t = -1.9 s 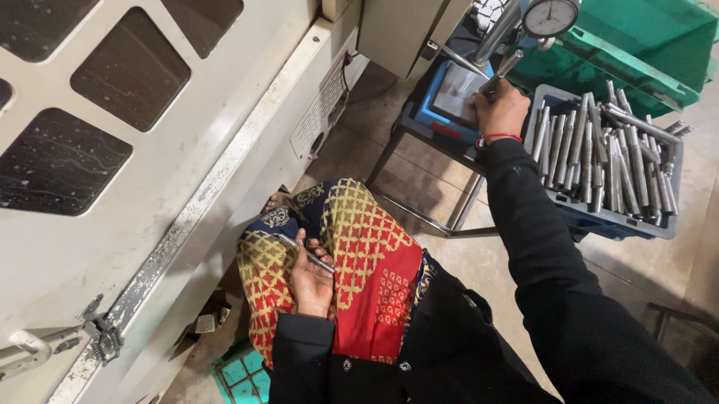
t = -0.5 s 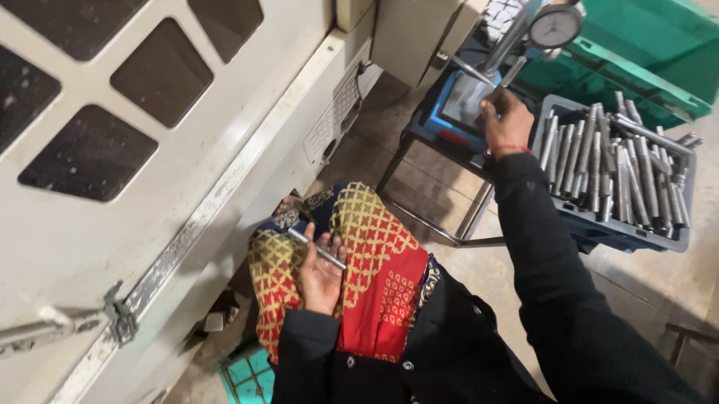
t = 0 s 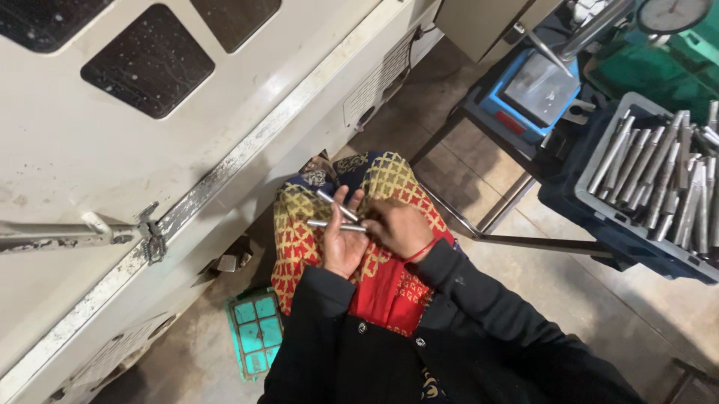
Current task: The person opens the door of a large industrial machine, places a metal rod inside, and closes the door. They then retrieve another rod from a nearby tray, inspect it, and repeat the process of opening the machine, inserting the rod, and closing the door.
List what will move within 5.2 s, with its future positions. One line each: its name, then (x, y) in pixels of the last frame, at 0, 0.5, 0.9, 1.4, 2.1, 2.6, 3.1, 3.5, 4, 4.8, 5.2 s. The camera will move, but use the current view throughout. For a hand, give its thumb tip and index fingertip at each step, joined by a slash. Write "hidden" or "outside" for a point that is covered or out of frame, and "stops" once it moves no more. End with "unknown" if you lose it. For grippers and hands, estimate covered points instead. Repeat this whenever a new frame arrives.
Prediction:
shiny machined steel rod: (337, 226) (345, 227) (348, 225) (337, 221) (336, 225) (335, 226) (333, 226) (334, 226) (336, 222) (340, 215) (342, 207)
shiny machined steel rod: (338, 205) (350, 211) (380, 195) (552, 79) (557, 78) (567, 65) (573, 53) (573, 54) (576, 56) (555, 119) (543, 147)
left hand: (333, 204)/(346, 186) (340, 202)/(354, 182) (348, 202)/(360, 199) (337, 199)/(347, 192) (335, 203)/(343, 196) (333, 203)/(341, 198) (331, 203)/(339, 198) (331, 203)/(340, 197) (335, 201)/(340, 195) (332, 200)/(337, 189) (329, 193)/(340, 183)
right hand: (366, 229)/(369, 216) (368, 231)/(369, 223) (371, 208)/(368, 190) (544, 82)/(550, 78) (531, 94)/(542, 87) (538, 82)/(552, 77) (540, 76)/(556, 69) (540, 75)/(558, 69) (540, 80)/(561, 70) (532, 125)/(529, 123) (527, 158)/(521, 156)

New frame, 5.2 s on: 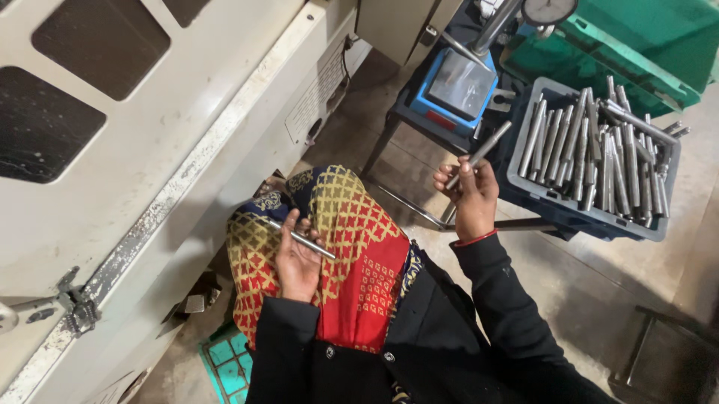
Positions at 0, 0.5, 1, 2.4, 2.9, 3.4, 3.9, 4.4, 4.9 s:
shiny machined steel rod: (302, 239) (298, 239) (307, 256) (293, 306) (291, 307) (296, 273) (290, 287) (295, 279) (308, 280)
shiny machined steel rod: (479, 155) (471, 169) (327, 219) (300, 302) (299, 303) (306, 268) (296, 279) (308, 270) (327, 265)
flat metal snap gauge: (501, 100) (501, 100) (501, 100) hidden hidden hidden (271, 287) (294, 279) (284, 305)
left hand: (286, 227)/(296, 215) (283, 227)/(296, 209) (285, 237)/(312, 222) (290, 288)/(293, 271) (289, 290)/(294, 272) (284, 258)/(293, 238) (262, 272)/(281, 247) (289, 276)/(302, 256) (266, 277)/(283, 272)
right hand: (467, 167)/(461, 165) (460, 170)/(455, 170) (341, 247)/(338, 227) (492, 114)/(496, 95) (496, 98)/(516, 84) (472, 158)/(477, 150) (314, 293)/(293, 264) (320, 294)/(312, 281) (331, 280)/(322, 275)

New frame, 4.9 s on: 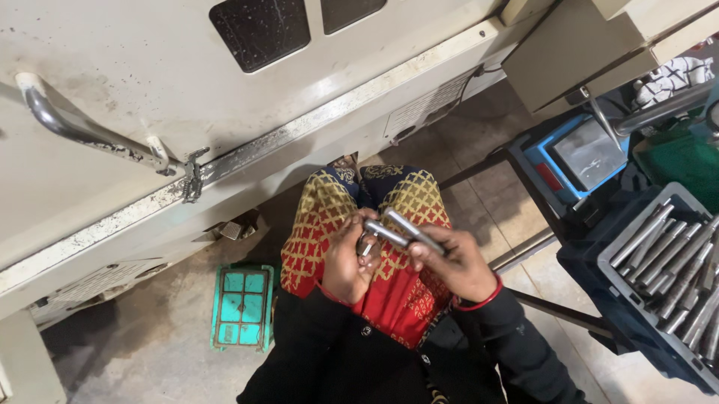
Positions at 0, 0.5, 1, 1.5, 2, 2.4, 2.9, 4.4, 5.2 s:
shiny machined steel rod: (391, 236) (368, 247) (394, 254) (360, 254) (376, 259) (357, 258) (358, 250) (367, 244) (388, 264)
shiny machined steel rod: (415, 232) (397, 235) (413, 255) (389, 247) (395, 256) (389, 247) (380, 249) (393, 244) (399, 255)
flat metal snap gauge: (367, 246) (370, 248) (367, 249) (360, 254) (355, 250) (361, 256) (346, 247) (348, 251) (358, 243)
left hand: (354, 215)/(371, 218) (365, 218)/(379, 230) (363, 227)/(373, 238) (352, 225)/(369, 239) (346, 219)/(365, 237) (350, 222)/(370, 241) (334, 217)/(352, 229) (337, 221)/(356, 227) (350, 220)/(368, 240)
right hand: (413, 247)/(404, 239) (392, 255)/(387, 260) (371, 262)/(385, 259) (377, 264)/(374, 255) (370, 272)/(378, 261) (376, 260)/(372, 252) (373, 264)/(374, 244) (385, 259)/(383, 244) (366, 267)/(385, 268)

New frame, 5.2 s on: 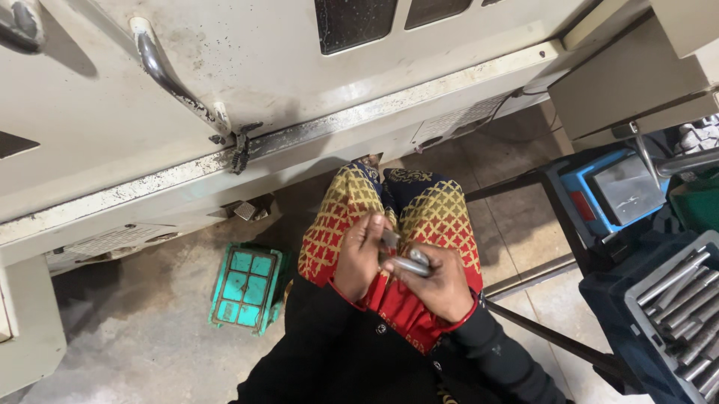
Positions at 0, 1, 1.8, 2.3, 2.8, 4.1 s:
shiny machined steel rod: (408, 266) (392, 259) (378, 255) (390, 274) (406, 256) (450, 260)
shiny machined steel rod: (420, 258) (412, 258) (409, 253) (413, 275) (414, 239) (460, 259)
flat metal snap gauge: (389, 240) (396, 245) (384, 251) (394, 254) (386, 258) (381, 247)
right hand: (386, 265)/(404, 269) (385, 277)/(407, 266) (391, 268)/(392, 269) (376, 287)/(400, 278) (412, 249)/(394, 237) (461, 242)/(451, 241)

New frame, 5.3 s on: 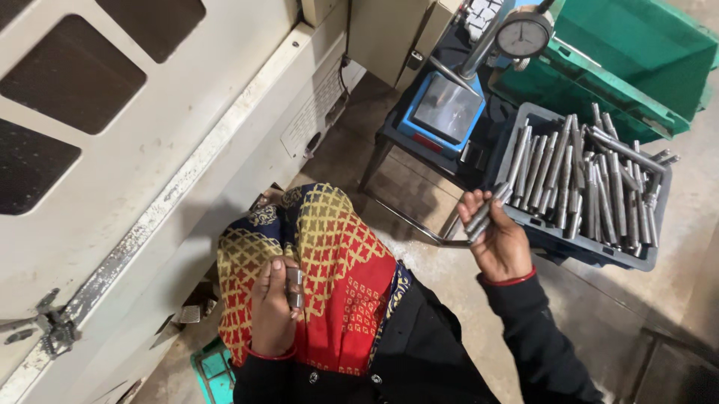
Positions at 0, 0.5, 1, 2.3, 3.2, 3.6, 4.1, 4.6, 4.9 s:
shiny machined steel rod: (485, 209) (607, 22) hidden hidden hidden hidden hidden hidden hidden
shiny machined steel rod: (491, 217) (615, 27) hidden hidden hidden hidden hidden hidden hidden
flat metal snap gauge: (294, 288) (243, 325) (232, 323) hidden hidden hidden hidden hidden hidden
dull grey steel rod: hidden hidden hidden hidden hidden hidden hidden (362, 175) (352, 194)
left hand: (274, 265)/(296, 273) (221, 303)/(242, 303) (211, 304)/(231, 303) (421, 325)/(434, 289) (601, 191)/(594, 186) (386, 295)/(379, 255) (124, 324)/(1, 353) (156, 288)/(65, 287) (159, 295)/(57, 294)
right hand: (495, 201)/(480, 197) (597, 23)/(608, 7) (589, 24)/(587, 12) (479, 135)/(481, 132) (533, 157)/(541, 156) (498, 138)/(521, 132) (462, 162)/(469, 158) (352, 185)/(355, 182) (338, 205)/(340, 201)

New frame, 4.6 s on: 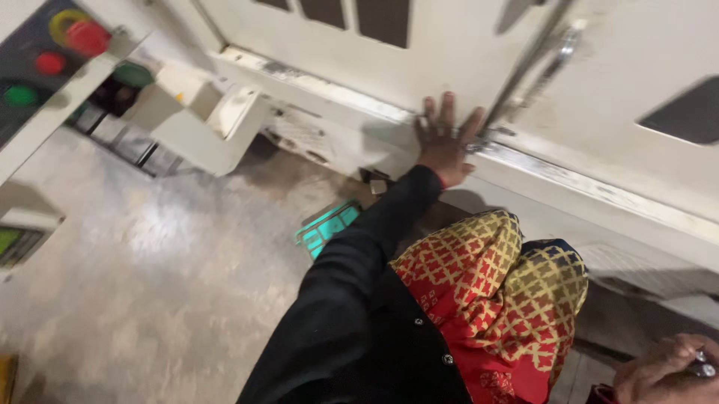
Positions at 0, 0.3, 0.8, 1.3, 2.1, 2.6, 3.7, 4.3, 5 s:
dull grey steel rod: hidden hidden hidden (453, 283) (441, 153) outside outside outside outside
dull grey steel rod: (701, 368) (644, 344) (554, 317) (478, 245) (586, 230) (559, 65) (541, 68) (547, 83) (530, 89)
left hand: (475, 166)/(480, 107) (474, 172)/(484, 109) (468, 186)/(438, 130) (467, 240)/(483, 251) (460, 161)/(487, 155) outside outside outside outside
right hand: (681, 357)/(676, 355) (623, 328)/(621, 326) (539, 294)/(537, 292) (435, 288)/(432, 276) (578, 206)/(559, 217) (558, 36)/(558, 11) (528, 45)/outside (539, 60)/(579, 23) (515, 71)/(510, 73)

